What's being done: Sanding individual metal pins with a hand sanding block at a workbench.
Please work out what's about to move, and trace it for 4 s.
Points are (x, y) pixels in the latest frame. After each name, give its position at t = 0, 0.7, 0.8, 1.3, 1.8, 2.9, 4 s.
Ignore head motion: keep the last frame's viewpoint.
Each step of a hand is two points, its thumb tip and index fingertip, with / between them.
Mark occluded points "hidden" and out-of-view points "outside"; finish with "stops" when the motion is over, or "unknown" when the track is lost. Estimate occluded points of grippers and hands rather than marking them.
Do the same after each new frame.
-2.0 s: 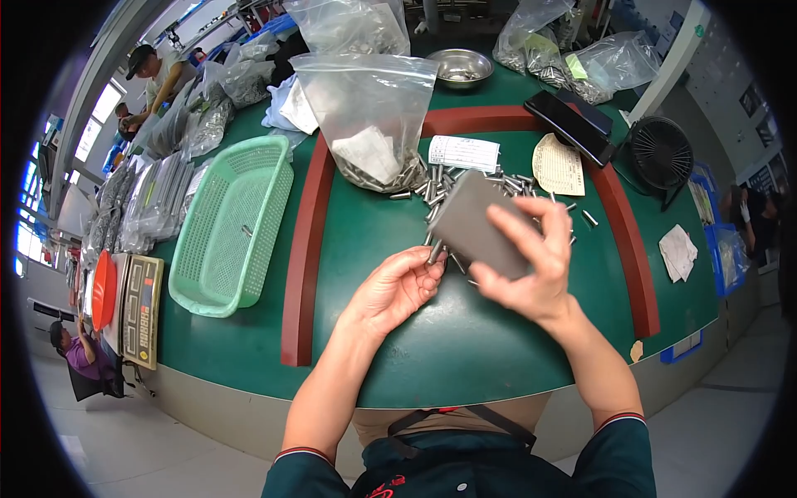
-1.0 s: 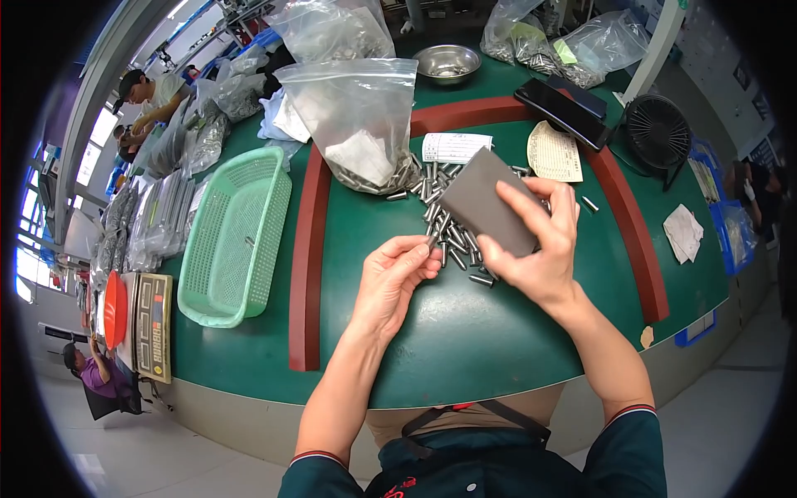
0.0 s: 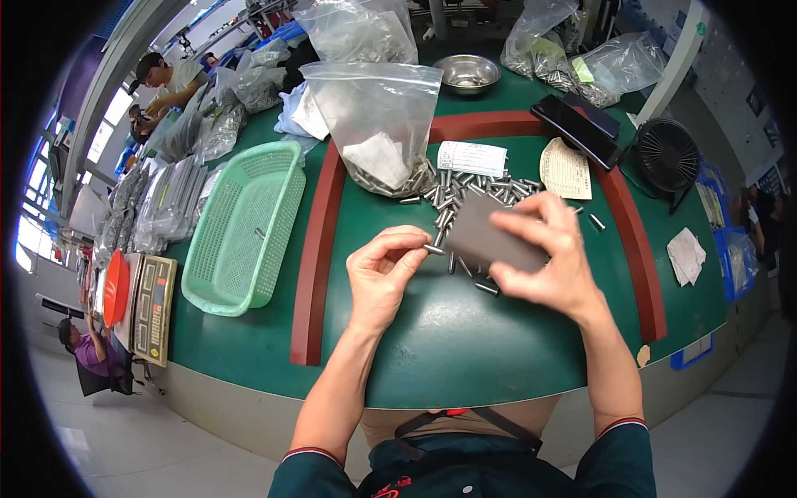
dark gray sanding block: (493, 235) (525, 205) (525, 205) (525, 205) (524, 205) (509, 216) (462, 252)
left hand: (421, 254)/(419, 242) (412, 246)/(411, 214) (412, 248)/(411, 215) (421, 248)/(409, 215) (425, 250)/(415, 214) (439, 260)/(437, 248) (441, 268)/(445, 255)
right hand: (497, 274)/(498, 222) (517, 237)/(531, 193) (518, 236)/(532, 193) (519, 236)/(531, 193) (517, 236)/(531, 193) (501, 249)/(516, 199) (463, 291)/(467, 239)

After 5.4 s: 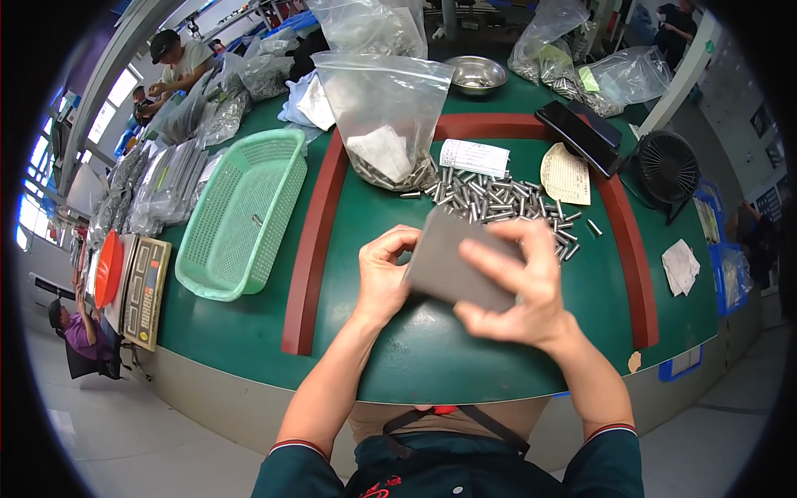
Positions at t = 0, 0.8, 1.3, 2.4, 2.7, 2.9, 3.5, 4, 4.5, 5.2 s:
dark gray sanding block: (461, 261) (513, 214) (451, 275) (508, 212) (510, 209) (469, 254) (451, 270) (524, 199) (464, 254) (583, 176)
small metal pin: hidden (430, 252) hidden (450, 265) (448, 265) (445, 262) (439, 254) (434, 247) hidden hidden
left hand: (434, 258)/(429, 247) (429, 256)/(423, 249) (426, 254)/(420, 244) (443, 269)/(454, 269) (442, 274)/(455, 272) (441, 276)/(454, 272) (436, 267)/(443, 255) (425, 240)/(443, 242) (431, 253)/(445, 254) (445, 225)/(446, 222)
right hand: (464, 303)/(463, 250) (506, 243)/(521, 200) (452, 314)/(452, 265) (498, 245)/(518, 193) (504, 243)/(523, 192) (466, 294)/(473, 239) (462, 295)/(466, 243) (511, 229)/(533, 188) (470, 289)/(472, 237) (578, 183)/(592, 163)

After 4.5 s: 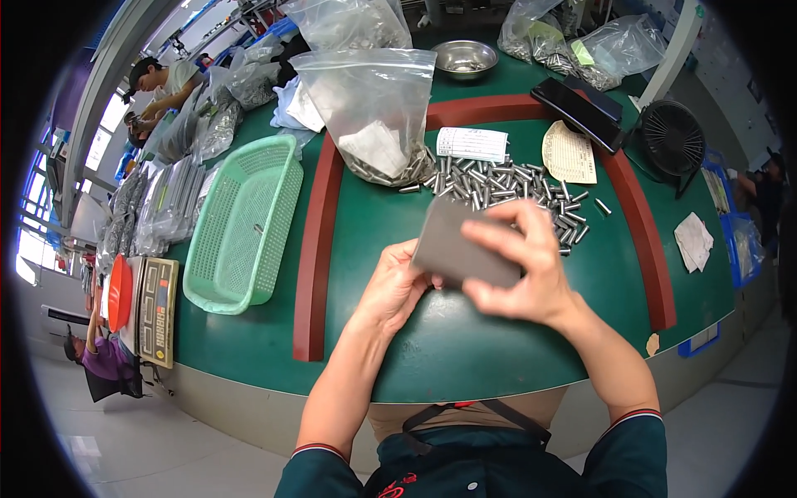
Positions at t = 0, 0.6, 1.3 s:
dark gray sanding block: (466, 247) (584, 156) (575, 154)
left hand: (432, 248)/(447, 247) (446, 218)/(446, 215) (457, 184)/(456, 174)
right hand: (476, 282)/(473, 229) (579, 164)/(591, 142) (563, 169)/(586, 144)

